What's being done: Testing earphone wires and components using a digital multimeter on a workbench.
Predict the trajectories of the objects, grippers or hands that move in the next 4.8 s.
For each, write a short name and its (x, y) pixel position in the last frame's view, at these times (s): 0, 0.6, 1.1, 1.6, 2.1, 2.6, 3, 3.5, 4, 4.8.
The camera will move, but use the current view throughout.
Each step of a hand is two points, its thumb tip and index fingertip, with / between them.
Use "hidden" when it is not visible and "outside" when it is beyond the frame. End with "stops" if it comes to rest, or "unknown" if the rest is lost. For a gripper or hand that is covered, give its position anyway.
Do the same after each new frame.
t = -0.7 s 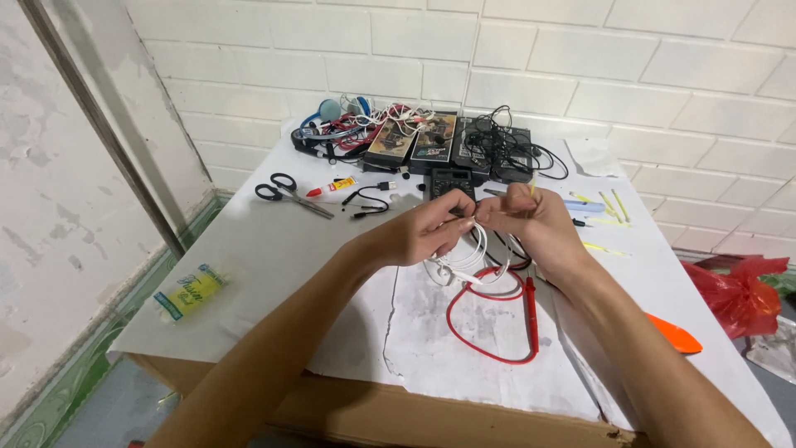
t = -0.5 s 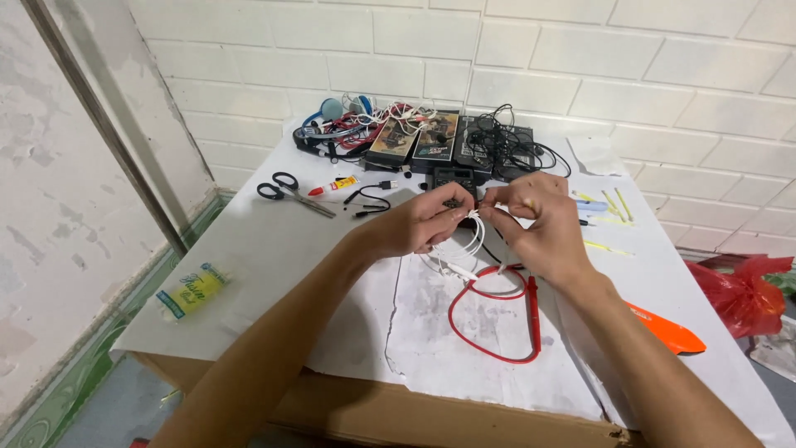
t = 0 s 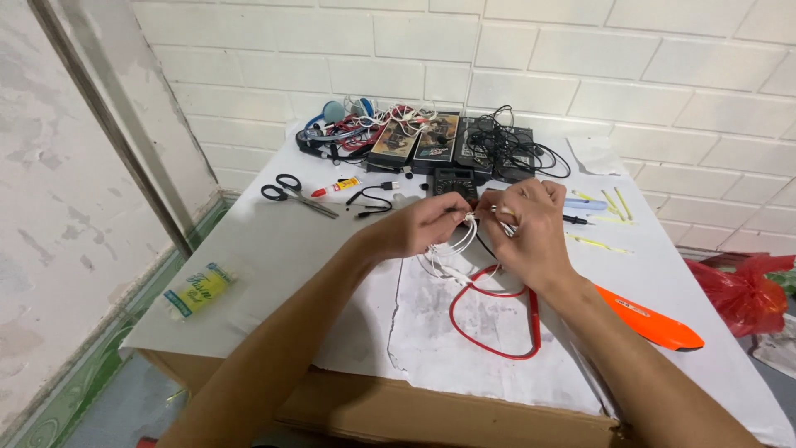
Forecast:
white wired earphones: (455, 249) (455, 256) (471, 243) (467, 241) (466, 251) (467, 246) (462, 232) (462, 229) (459, 234) (460, 223)
yellow cotton swab: (507, 212) (510, 203) (539, 183) (546, 181) (534, 192) (542, 183) (534, 189) (525, 196) (502, 232) (564, 188)
left hand: (456, 215)/(467, 223) (456, 224)/(462, 222) (461, 205)/(470, 215) (470, 199)/(473, 202) (471, 223)/(474, 225) (480, 215)/(488, 219) (467, 195)/(475, 191) (475, 196)/(476, 190) (471, 200)/(473, 208) (438, 187)/(467, 187)
right hand: (487, 211)/(506, 229) (475, 227)/(502, 235) (470, 205)/(518, 211) (477, 205)/(527, 211) (469, 221)/(523, 223) (476, 211)/(530, 210) (531, 164)/(523, 204) (476, 212)/(475, 203) (478, 217)/(473, 209) (531, 195)/(528, 195)

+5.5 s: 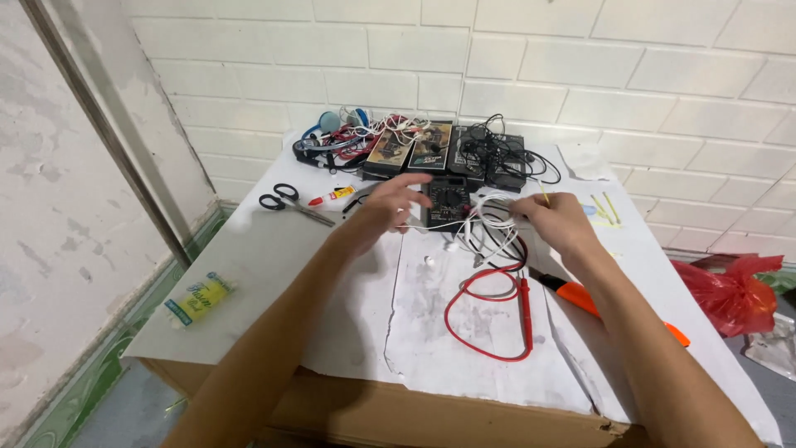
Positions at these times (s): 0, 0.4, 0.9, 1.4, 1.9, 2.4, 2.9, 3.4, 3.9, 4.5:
yellow cotton swab: (545, 198) (522, 206) (490, 217) (487, 196) (479, 210) (470, 207) (471, 211) (471, 208) (471, 211) (553, 162)
left hand: (403, 214)/(430, 182) (423, 211)/(445, 182) (442, 192)/(461, 185) (443, 195)/(468, 181) (450, 204)/(464, 191) (451, 203)/(455, 166) (458, 218)/(463, 178) (456, 211)/(458, 197) (457, 220)/(452, 169) (458, 216)/(464, 199)
right hand: (508, 204)/(514, 209) (503, 188)/(516, 200) (460, 233)/(467, 217) (485, 208)/(485, 219) (480, 214)/(473, 209) (477, 214)/(469, 203) (474, 217)/(470, 209) (482, 213)/(478, 207) (477, 216)/(474, 210) (549, 169)/(549, 172)

